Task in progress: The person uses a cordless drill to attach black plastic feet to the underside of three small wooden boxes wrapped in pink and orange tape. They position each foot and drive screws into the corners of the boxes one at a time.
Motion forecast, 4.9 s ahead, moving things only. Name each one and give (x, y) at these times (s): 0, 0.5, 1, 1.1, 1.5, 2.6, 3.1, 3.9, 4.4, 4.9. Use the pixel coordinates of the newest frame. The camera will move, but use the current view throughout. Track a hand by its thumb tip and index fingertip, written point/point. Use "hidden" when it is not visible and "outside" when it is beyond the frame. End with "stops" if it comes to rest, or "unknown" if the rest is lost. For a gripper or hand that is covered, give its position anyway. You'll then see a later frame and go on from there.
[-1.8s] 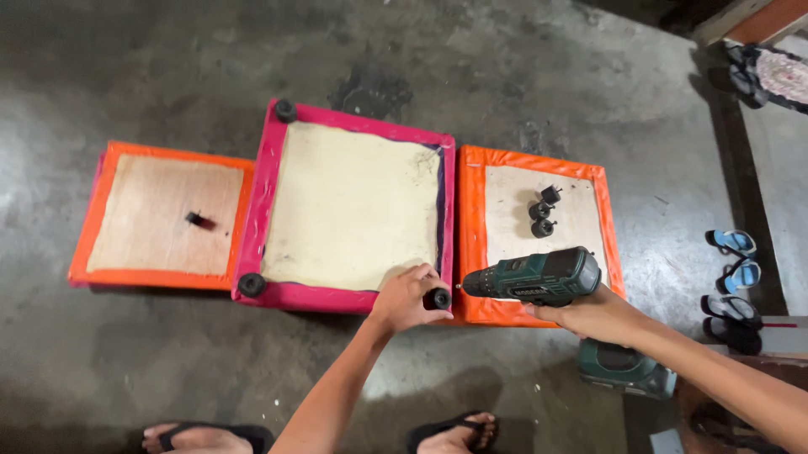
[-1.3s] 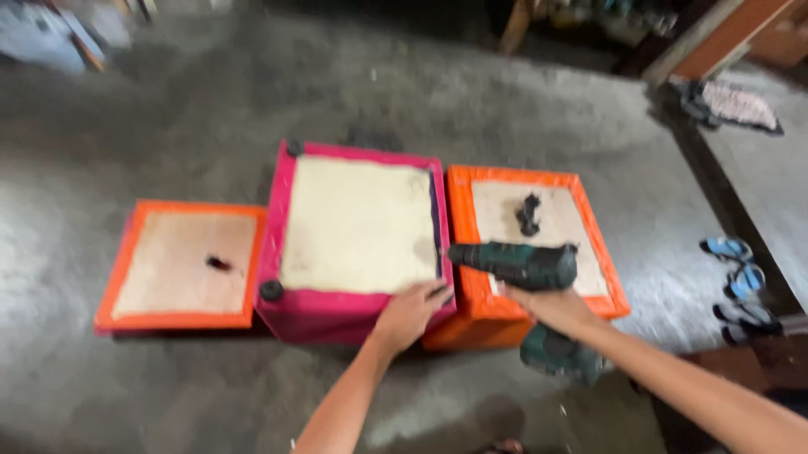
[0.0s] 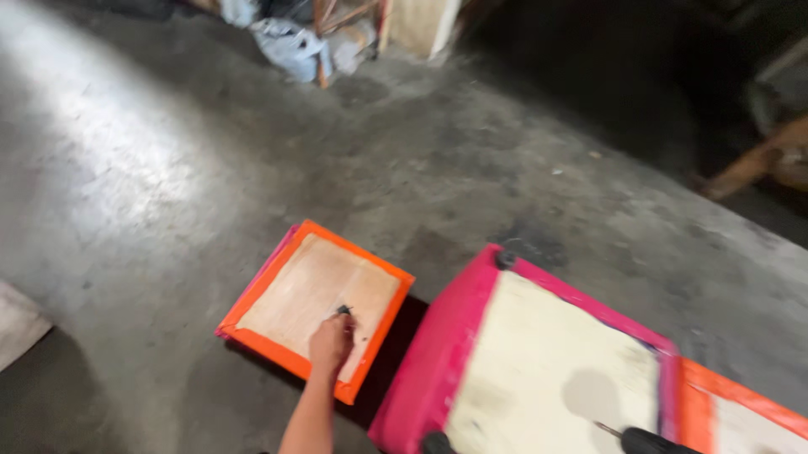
black plastic foot: (343, 311) (352, 315) (395, 256) (461, 255) (633, 348) (647, 335) (647, 337) (650, 342) stops
left hand: (351, 328)/(353, 325) (354, 324)/(357, 312) (404, 263)/(400, 244) (479, 269)/(479, 246) (655, 369)/(659, 341) (673, 351)/(679, 323) (671, 349)/(674, 318) (677, 358)/(686, 328) (678, 363)/(692, 336) (678, 362)/(681, 336)

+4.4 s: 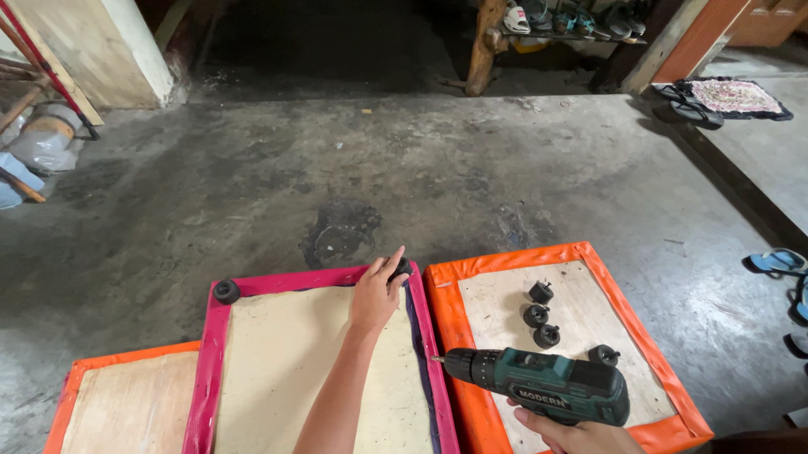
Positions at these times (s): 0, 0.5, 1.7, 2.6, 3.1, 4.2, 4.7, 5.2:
green cordless drill: (558, 390) (532, 294) (528, 296) (522, 301) (522, 303) (460, 230) (461, 229) (448, 231)
right hand: (518, 413)/(529, 408) (497, 315)/(521, 329) (491, 313)/(505, 322) (486, 321)/(492, 325) (485, 324)/(491, 327) (454, 257)/(460, 253) (452, 256)/(458, 252) (442, 259)/(454, 257)

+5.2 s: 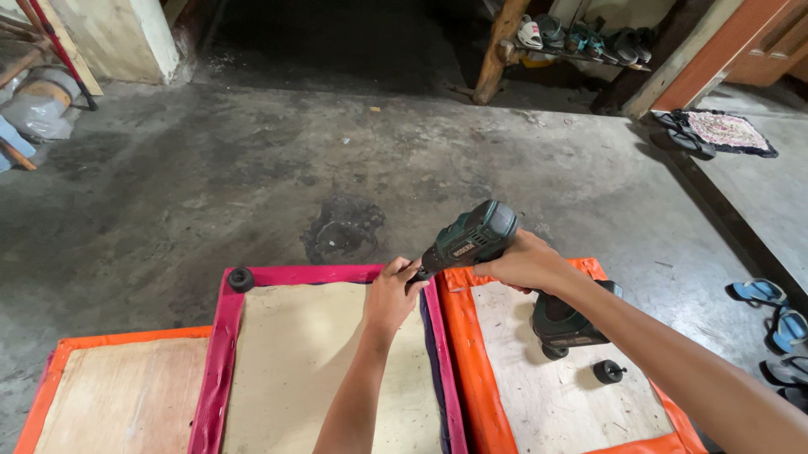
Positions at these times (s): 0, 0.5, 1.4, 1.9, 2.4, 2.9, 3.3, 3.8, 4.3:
green cordless drill: (484, 242) (488, 236) (477, 239) (463, 229) (471, 218) (460, 226) (449, 223) stops
right hand: (477, 270)/(487, 268) (483, 264)/(492, 263) (476, 267)/(482, 252) (474, 261)/(486, 256) (470, 258)/(484, 257) (468, 269)/(477, 268) (464, 267)/(474, 266) stops

